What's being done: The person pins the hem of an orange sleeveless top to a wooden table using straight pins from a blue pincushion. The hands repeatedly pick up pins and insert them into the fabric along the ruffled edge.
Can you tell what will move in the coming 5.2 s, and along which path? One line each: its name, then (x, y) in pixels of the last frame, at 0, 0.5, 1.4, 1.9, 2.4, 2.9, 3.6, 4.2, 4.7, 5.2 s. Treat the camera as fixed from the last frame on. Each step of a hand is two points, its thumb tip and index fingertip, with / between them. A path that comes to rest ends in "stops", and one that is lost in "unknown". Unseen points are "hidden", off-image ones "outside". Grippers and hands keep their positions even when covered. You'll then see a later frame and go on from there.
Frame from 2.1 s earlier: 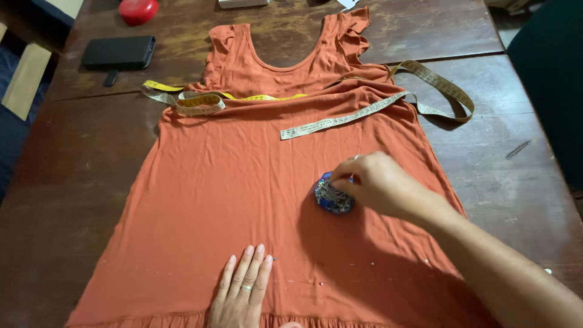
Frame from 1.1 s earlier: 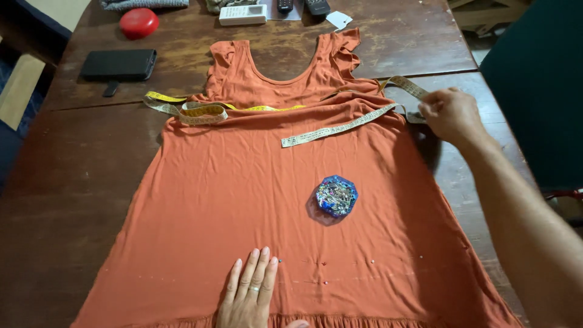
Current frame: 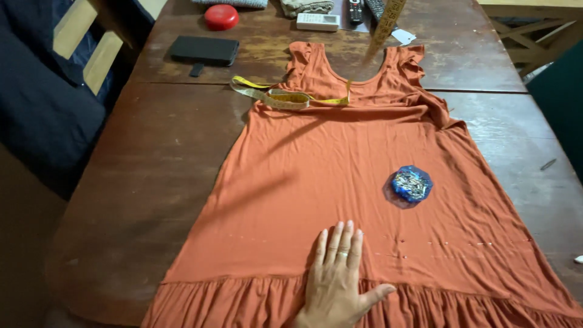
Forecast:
yellow and white measuring tape: (340, 109) (310, 109) stops
yellow-headed straight pin: hidden hidden (370, 322) (371, 323) (352, 274) (339, 238) (331, 238) stops
left hand: (394, 289)/(358, 230) (389, 289)/(356, 232) outside/(365, 325) (369, 319)/(364, 322) (354, 298)/(351, 285) (362, 300)/(327, 241) stops

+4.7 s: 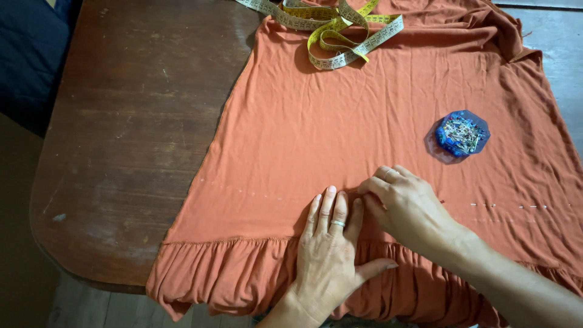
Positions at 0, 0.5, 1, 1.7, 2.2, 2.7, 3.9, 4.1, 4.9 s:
white-headed straight pin: hidden hidden hidden hidden hidden hidden (354, 281) (344, 241) (326, 193)
left hand: (396, 262)/(356, 198) (395, 265)/(357, 198) (396, 265)/(357, 199) (392, 261)/(356, 191) (373, 266)/(326, 192) (335, 259)/(282, 197) (345, 284)/(348, 281) (333, 256)/(331, 242) (352, 255)/(320, 197)
right hand: (364, 196)/(362, 192) (365, 195)/(363, 191) (362, 194)/(365, 190) (378, 187)/(378, 185) (484, 131)/(479, 129) (477, 129)/(475, 129) (365, 281)/(359, 277) (359, 242)/(356, 246) (338, 196)/(334, 194)

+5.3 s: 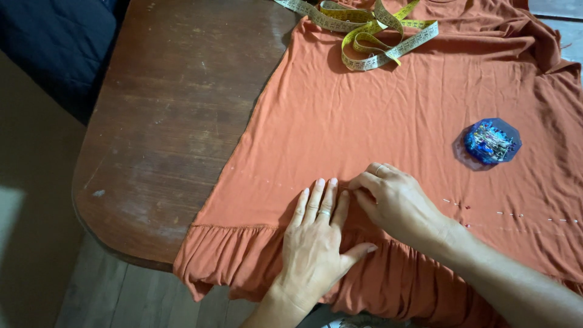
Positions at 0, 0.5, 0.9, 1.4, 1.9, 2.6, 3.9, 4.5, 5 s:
left hand: (374, 245)/(345, 191) (375, 250)/(342, 191) (375, 250)/(344, 193) (377, 251)/(342, 190) (376, 252)/(343, 191) (376, 253)/(344, 190) (342, 254)/(307, 191) stops
right hand: (355, 191)/(351, 186) (362, 190)/(357, 186) (353, 189)/(350, 185) (352, 188)/(348, 186) (352, 186)/(349, 183) (346, 186)/(356, 181) (489, 128)/(492, 132) (500, 131)/(500, 131) (485, 128)/(478, 126)

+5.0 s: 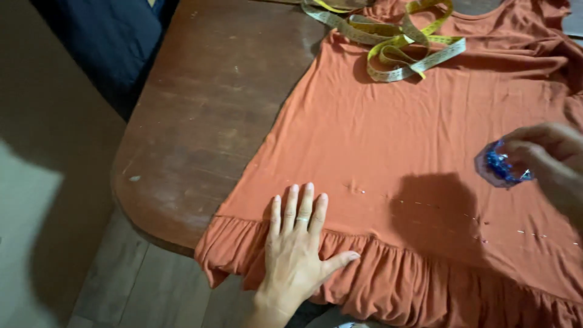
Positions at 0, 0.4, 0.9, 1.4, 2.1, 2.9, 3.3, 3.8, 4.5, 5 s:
thin straight pin: hidden (352, 238) (346, 239) (349, 219) (344, 229) stops
left hand: (357, 257)/(323, 194) (350, 240)/(334, 237) (339, 238)/(338, 241) (301, 213)/(324, 211) (333, 233)/(328, 220) (333, 231)/(325, 221) stops
right hand: (509, 145)/(502, 144) (364, 235)/(360, 239) (353, 241)/(348, 237) (362, 223)/(354, 217) (358, 242)/(352, 226) (356, 242)/(353, 230) (355, 243)/(351, 229) (359, 238)/(353, 228) (353, 241)/(349, 226) (352, 240)/(349, 227)

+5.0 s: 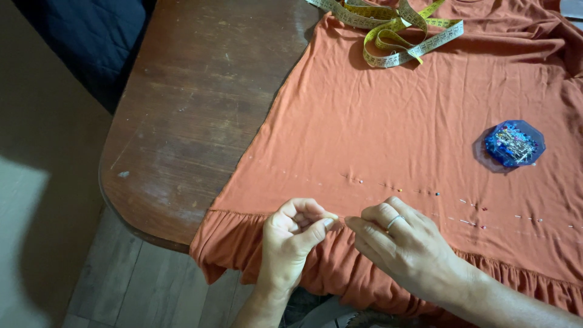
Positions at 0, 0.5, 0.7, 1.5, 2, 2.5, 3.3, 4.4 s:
left hand: (331, 221)/(322, 213) (328, 220)/(320, 213) (325, 219)/(316, 204) (334, 223)/(314, 203) (338, 222)/(316, 204) stops

